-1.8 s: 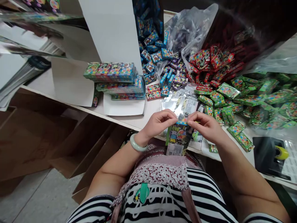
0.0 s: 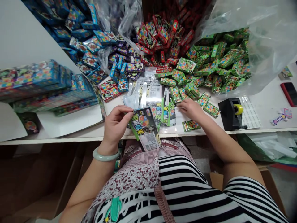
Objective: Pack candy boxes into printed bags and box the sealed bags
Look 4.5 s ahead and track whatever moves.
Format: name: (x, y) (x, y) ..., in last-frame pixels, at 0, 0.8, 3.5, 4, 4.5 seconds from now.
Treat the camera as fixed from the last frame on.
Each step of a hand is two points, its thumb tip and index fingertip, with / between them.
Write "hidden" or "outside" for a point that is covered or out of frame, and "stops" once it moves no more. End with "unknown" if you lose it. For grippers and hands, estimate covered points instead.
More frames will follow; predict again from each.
black and green printed bag: (146, 129) (151, 129) (151, 106) stops
used white sticker backing sheet: (187, 120) (187, 120) outside hidden hidden
left hand: (133, 112)/(131, 111) (140, 114)/(137, 113) unknown
right hand: (179, 109)/(177, 107) (172, 101)/(175, 104) outside unknown

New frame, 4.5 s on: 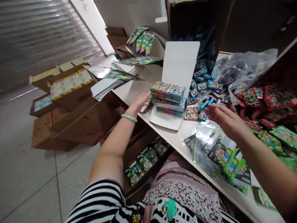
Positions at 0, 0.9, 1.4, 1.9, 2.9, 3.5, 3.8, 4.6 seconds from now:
stack of multicolored candy packs: (168, 92) (175, 110) (177, 112) (174, 111) (175, 127) (172, 127) stops
left hand: (152, 90)/(151, 98) (152, 105)/(155, 101) (152, 116)/(152, 104) (154, 112)/(152, 102) (165, 110)/(166, 111) (169, 115)/(166, 114) stops
right hand: (214, 109)/(210, 109) (174, 114)/(183, 101) (175, 123)/(185, 109) (178, 119)/(186, 109) (172, 113)/(169, 111) (169, 106)/(172, 100) (166, 106)/(171, 102) unknown

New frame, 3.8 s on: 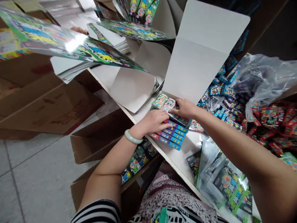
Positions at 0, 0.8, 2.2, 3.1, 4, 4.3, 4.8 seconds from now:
white sheet of round stickers: hidden hidden hidden outside outside outside (246, 211)
stack of multicolored candy packs: (169, 133) (169, 134) (168, 131) (199, 148) stops
stack of multicolored candy packs: (172, 108) hidden (174, 108) (194, 119) stops
left hand: (172, 125)/(166, 123) (173, 125)/(165, 123) (165, 113)/(165, 102) unknown

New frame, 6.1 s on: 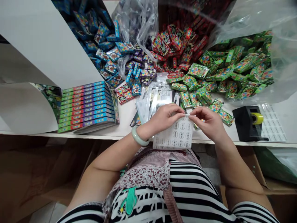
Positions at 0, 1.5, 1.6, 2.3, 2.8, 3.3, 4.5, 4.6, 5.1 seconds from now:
white sheet of round stickers: (174, 132) (173, 133) (173, 132) (173, 131) (174, 130) (174, 130) (175, 130) (176, 130) (181, 125)
small green candy box: (196, 126) (196, 126) (196, 126) (196, 126) (196, 126) (196, 126) (196, 126) (196, 126) (204, 121)
left hand: (184, 114)/(184, 117) (180, 119)/(180, 120) (180, 119)/(180, 119) (175, 118)/(176, 114) (174, 116)/(174, 115) (172, 115)/(172, 117) (169, 111)/(166, 119) (169, 112)/(166, 119) (167, 104)/(165, 106)
right hand: (188, 117)/(190, 116) (182, 120)/(182, 121) (182, 120)/(183, 121) (179, 118)/(179, 118) (180, 118)/(180, 118) (178, 116)/(177, 114) (171, 115)/(168, 114) (174, 115)/(171, 109) (207, 124)/(203, 117)

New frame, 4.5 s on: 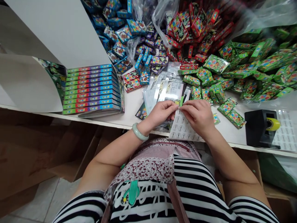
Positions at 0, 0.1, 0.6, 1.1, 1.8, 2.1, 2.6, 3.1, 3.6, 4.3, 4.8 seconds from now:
black and green printed bag: (173, 95) (173, 95) (173, 95) (173, 95) (173, 95) (173, 95) (165, 102) (161, 90) (156, 91) (157, 103) (160, 117)
white sheet of round stickers: (184, 126) (186, 125) (201, 122) (222, 130) (214, 126) (204, 135) stops
small green candy box: (215, 119) (215, 119) (214, 120) (209, 125) stops
left hand: (180, 106)/(175, 114) (179, 106)/(175, 113) (179, 97)/(175, 100) (204, 100)/(202, 103) (192, 101)/(195, 97) (168, 107)/(166, 94) (163, 116)/(162, 102) (150, 97)/(155, 94) (146, 96)/(151, 87) (151, 101)/(156, 100) (150, 104)/(154, 97)
right hand: (181, 110)/(178, 108) (185, 110)/(182, 104) (215, 124)/(212, 116) (211, 132)/(213, 125) (214, 129)/(213, 124) (190, 104)/(188, 100) (164, 99)/(165, 86) (160, 88)/(164, 87) (159, 84)/(161, 87) (163, 109)/(168, 106) (167, 125)/(172, 123)

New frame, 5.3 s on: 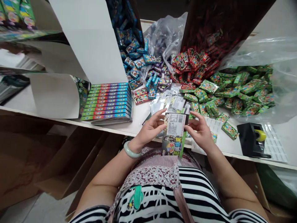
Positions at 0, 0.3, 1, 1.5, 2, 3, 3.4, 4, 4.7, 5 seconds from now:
black and green printed bag: (175, 134) (174, 138) (165, 136) (160, 134) (166, 134) (189, 132) (189, 132) (173, 135) (162, 129) (180, 131)
left hand: (167, 126)/(167, 109) (166, 123)/(166, 120) (171, 118)/(168, 117) (170, 118)/(168, 118) (169, 125)/(170, 122) (170, 118)/(172, 116) (171, 118)/(172, 116) (173, 119)/(173, 120) (173, 118)/(168, 114) (171, 119)/(175, 117)
right hand: (183, 127)/(188, 112) (186, 125)/(184, 123) (179, 119)/(182, 118) (178, 118)/(181, 120) (181, 125)/(180, 124) (221, 122)/(219, 120) (225, 128)/(222, 128) (177, 118)/(180, 120) (170, 116)/(173, 114) (170, 118)/(169, 115)

